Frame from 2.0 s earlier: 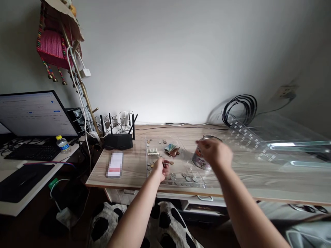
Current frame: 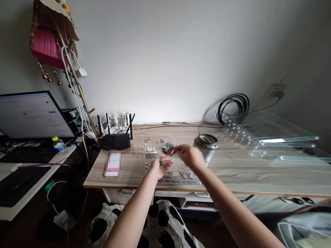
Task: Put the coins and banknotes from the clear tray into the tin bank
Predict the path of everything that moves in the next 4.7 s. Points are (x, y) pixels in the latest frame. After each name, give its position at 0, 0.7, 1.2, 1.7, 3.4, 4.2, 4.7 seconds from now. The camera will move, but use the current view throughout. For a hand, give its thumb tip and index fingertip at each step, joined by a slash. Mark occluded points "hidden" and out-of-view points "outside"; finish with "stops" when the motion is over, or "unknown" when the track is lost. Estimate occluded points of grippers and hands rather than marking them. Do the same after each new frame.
pale green banknote: (150, 150) (150, 150) (151, 150) (153, 149) (178, 177) (209, 135) hidden
left hand: (163, 156)/(167, 157) (157, 151)/(169, 154) (155, 149)/(158, 146) (155, 144)/(154, 145) (179, 176)/(175, 182) (175, 177)/(177, 186) (170, 175)/(172, 182)
right hand: (179, 149)/(176, 149) (165, 164)/(162, 163) (208, 137)/(208, 136) (209, 138)/(207, 137) (179, 182)/(174, 177) (212, 137)/(212, 138) (199, 132)/(205, 132)

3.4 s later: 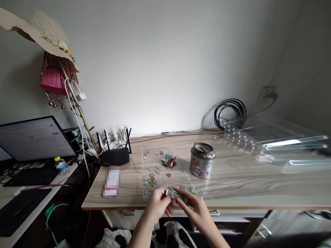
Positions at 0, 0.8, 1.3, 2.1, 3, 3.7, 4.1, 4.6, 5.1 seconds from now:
pale green banknote: (174, 194) (203, 146) hidden hidden hidden hidden hidden hidden hidden
red banknote: (170, 163) (170, 163) (170, 163) (170, 163) (168, 172) (169, 183) stops
left hand: (175, 193)/(173, 199) (170, 194)/(174, 204) (165, 192)/(169, 200) (153, 191)/(158, 198) (161, 170)/(157, 165) (167, 176)/(168, 177) (158, 168)/(165, 176) (164, 175)/(164, 178) (167, 178)/(165, 178)
right hand: (176, 200)/(171, 194) (207, 147)/(207, 148) (194, 143)/(200, 142) (195, 151)/(194, 142) (168, 170)/(165, 171) (173, 176)/(169, 174) (174, 180)/(170, 177) (174, 175)/(167, 175) (169, 183)/(164, 179)

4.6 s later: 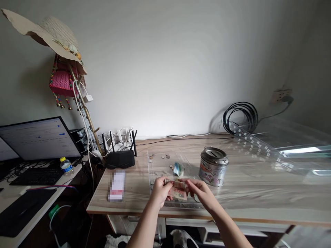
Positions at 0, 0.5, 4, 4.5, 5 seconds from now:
red banknote: (178, 191) (177, 189) (214, 153) hidden hidden
right hand: (185, 180)/(177, 181) (179, 189)/(174, 185) (199, 140)/(201, 139) unknown

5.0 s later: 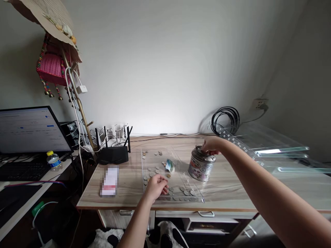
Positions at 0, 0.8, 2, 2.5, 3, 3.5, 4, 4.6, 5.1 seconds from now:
blue-green banknote: (169, 166) (169, 166) (167, 178) (166, 180) (167, 182) (198, 152) (202, 151) (206, 151) (206, 150)
left hand: (168, 180)/(168, 182) (167, 180)/(168, 182) (159, 170)/(166, 175) (165, 174)/(168, 178) (166, 174)/(168, 184) (169, 179)/(168, 184) stops
right hand: (201, 145)/(205, 147) (208, 147)/(207, 142) (173, 174)/(166, 174) (172, 177)/(166, 175) (172, 182)/(168, 179) (200, 156)/(197, 155) unknown

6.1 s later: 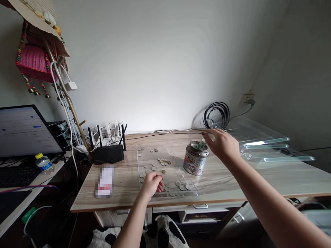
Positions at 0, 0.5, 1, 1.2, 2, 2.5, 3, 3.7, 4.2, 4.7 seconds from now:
pile of silver and gold coins: (168, 184) (168, 184) (168, 184) (168, 184) (168, 184) (168, 184) (170, 170) (172, 168) (170, 165) (169, 173)
left hand: (163, 176)/(164, 180) (162, 176)/(163, 181) (162, 176)/(164, 180) (162, 176)/(164, 180) (154, 173)/(158, 172) (157, 161)/(150, 152) (158, 160)/(150, 153) (167, 172)/(168, 163) (157, 155)/(150, 151) (181, 172)/(179, 160)
right hand: (201, 135)/(202, 132) (202, 148)/(198, 142) (196, 145)/(197, 146) (196, 144)/(197, 148) (166, 168)/(164, 167) (167, 182)/(162, 175) (168, 181)/(162, 177) (169, 183)/(163, 176) (172, 179)/(167, 171) (176, 178)/(172, 168)

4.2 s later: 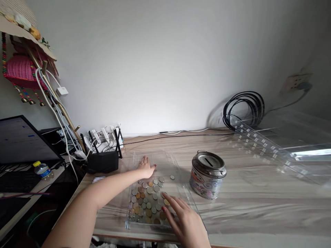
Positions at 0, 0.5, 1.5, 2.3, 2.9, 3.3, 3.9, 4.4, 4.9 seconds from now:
pile of silver and gold coins: (149, 203) (150, 212) outside stops
left hand: (156, 166)/(148, 159) (182, 194)/(182, 175) (122, 186)/(127, 183) (123, 188)/(126, 185) (136, 186)/(133, 193) (137, 188)/(139, 187) (138, 188)/(139, 188) (138, 188)/(140, 187) (136, 187)/(136, 190)
right hand: (166, 208)/(161, 194) (171, 208)/(167, 190) (137, 216)/(131, 200) (136, 218)/(135, 218) (169, 220)/(163, 193) (169, 222)/(168, 218) (174, 224)/(173, 226) (145, 184)/(146, 181) (155, 194)/(155, 190)

